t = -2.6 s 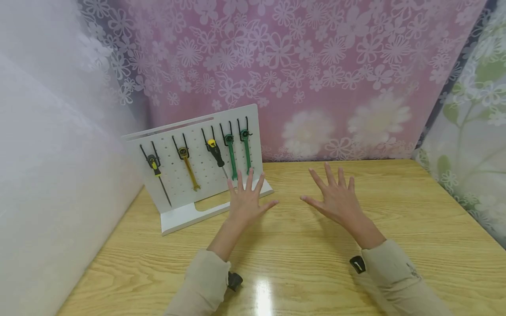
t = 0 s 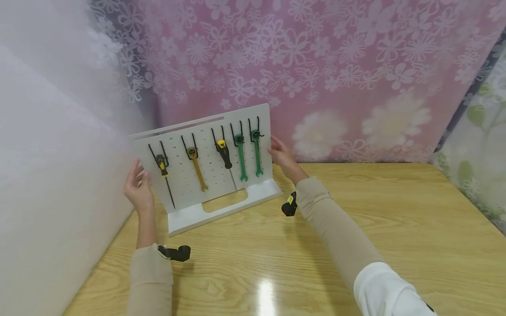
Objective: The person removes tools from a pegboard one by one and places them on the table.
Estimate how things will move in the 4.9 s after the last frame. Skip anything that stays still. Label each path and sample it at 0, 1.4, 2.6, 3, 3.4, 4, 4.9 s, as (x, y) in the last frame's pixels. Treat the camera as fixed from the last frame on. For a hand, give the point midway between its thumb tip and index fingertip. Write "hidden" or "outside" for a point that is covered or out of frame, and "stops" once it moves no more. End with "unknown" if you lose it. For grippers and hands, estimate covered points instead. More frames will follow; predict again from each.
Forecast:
white pegboard stand: (210, 164) (216, 165) (231, 168) (238, 167) (245, 167) (257, 168) (274, 169)
slim black and yellow screwdriver: (166, 179) (169, 180) (179, 178) (189, 177) (195, 175) (206, 174) (222, 174)
gold combination wrench: (198, 169) (201, 172) (208, 175) (218, 173) (225, 173) (234, 173) (251, 174)
left hand: (149, 164) (154, 164) (168, 161) (176, 158) (183, 157) (194, 155) (210, 153)
right hand: (275, 141) (282, 145) (300, 153) (308, 155) (316, 156) (328, 160) (345, 162)

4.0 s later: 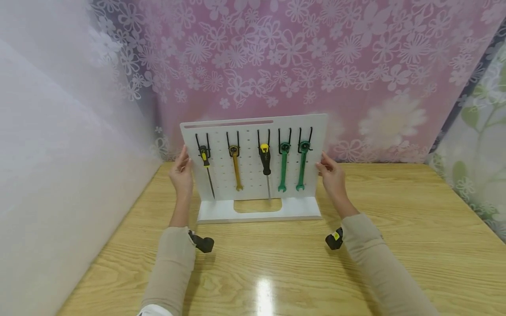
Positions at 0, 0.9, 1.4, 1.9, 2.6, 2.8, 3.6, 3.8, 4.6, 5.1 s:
white pegboard stand: (256, 165) (272, 166) (273, 165) (273, 166) (273, 166) (273, 165) (266, 166) (264, 166) (260, 166) (259, 167)
slim black and yellow screwdriver: (208, 170) (223, 169) (224, 169) (223, 170) (223, 169) (223, 169) (216, 169) (215, 169) (210, 170) (209, 170)
gold combination wrench: (236, 168) (252, 168) (252, 168) (252, 168) (252, 168) (252, 168) (245, 168) (244, 168) (238, 169) (239, 169)
left hand: (194, 152) (210, 151) (210, 151) (210, 152) (211, 151) (210, 151) (205, 151) (203, 151) (198, 152) (198, 155)
right hand: (324, 157) (340, 159) (341, 159) (342, 159) (344, 161) (343, 160) (338, 161) (336, 162) (330, 162) (334, 160)

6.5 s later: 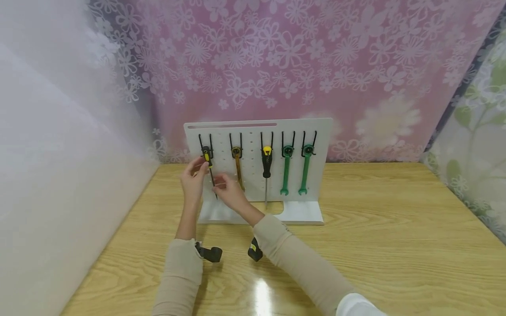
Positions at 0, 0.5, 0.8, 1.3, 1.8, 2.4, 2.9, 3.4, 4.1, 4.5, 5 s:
slim black and yellow screwdriver: (211, 171) (211, 173) (211, 175) (210, 178) (207, 181) (205, 183) (209, 184) (237, 186) (285, 197) (302, 201) (319, 205)
left hand: (211, 160) (212, 160) (211, 160) (210, 161) (207, 163) (204, 164) (210, 165) (237, 167) (286, 179) (304, 183) (321, 187)
right hand: (219, 181) (218, 183) (217, 185) (217, 188) (213, 192) (210, 196) (215, 198) (243, 200) (288, 210) (305, 214) (321, 218)

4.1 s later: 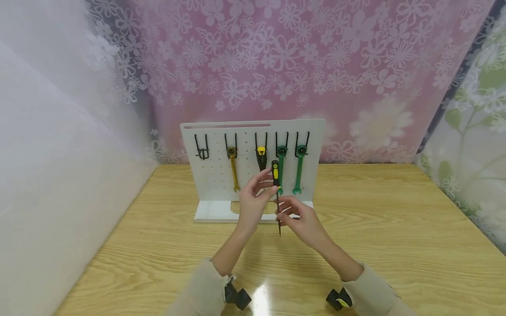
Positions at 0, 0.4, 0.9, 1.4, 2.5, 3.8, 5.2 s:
slim black and yellow screwdriver: (277, 195) (295, 199) (312, 203) (326, 205) (327, 212) (326, 219) (326, 221)
left hand: (279, 178) (296, 182) (313, 186) (326, 186) (327, 192) (325, 202) (325, 206)
right hand: (281, 208) (298, 212) (313, 216) (327, 217) (332, 218) (332, 222) (330, 224)

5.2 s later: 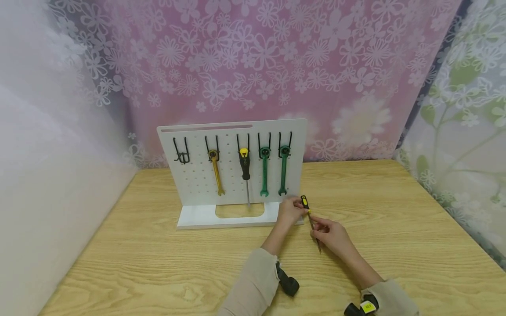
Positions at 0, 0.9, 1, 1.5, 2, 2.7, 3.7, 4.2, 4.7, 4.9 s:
left hand: (310, 205) (310, 204) (309, 203) (313, 199) (309, 194) (283, 184) (219, 168) (221, 171) stops
right hand: (315, 223) (318, 221) (319, 221) (319, 217) (315, 212) (293, 202) (232, 191) (225, 189) stops

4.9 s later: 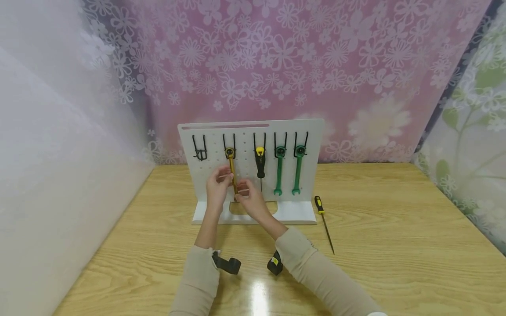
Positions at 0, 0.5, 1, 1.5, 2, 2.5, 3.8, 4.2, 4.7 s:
gold combination wrench: (233, 174) (233, 176) (234, 180) (232, 183) (234, 185) (249, 184) (307, 193) (322, 196) (329, 199)
left hand: (237, 170) (237, 170) (238, 174) (237, 176) (238, 178) (254, 178) (311, 185) (324, 190) (331, 193)
right hand: (242, 189) (243, 191) (243, 196) (242, 199) (243, 201) (258, 202) (315, 204) (328, 205) (336, 207)

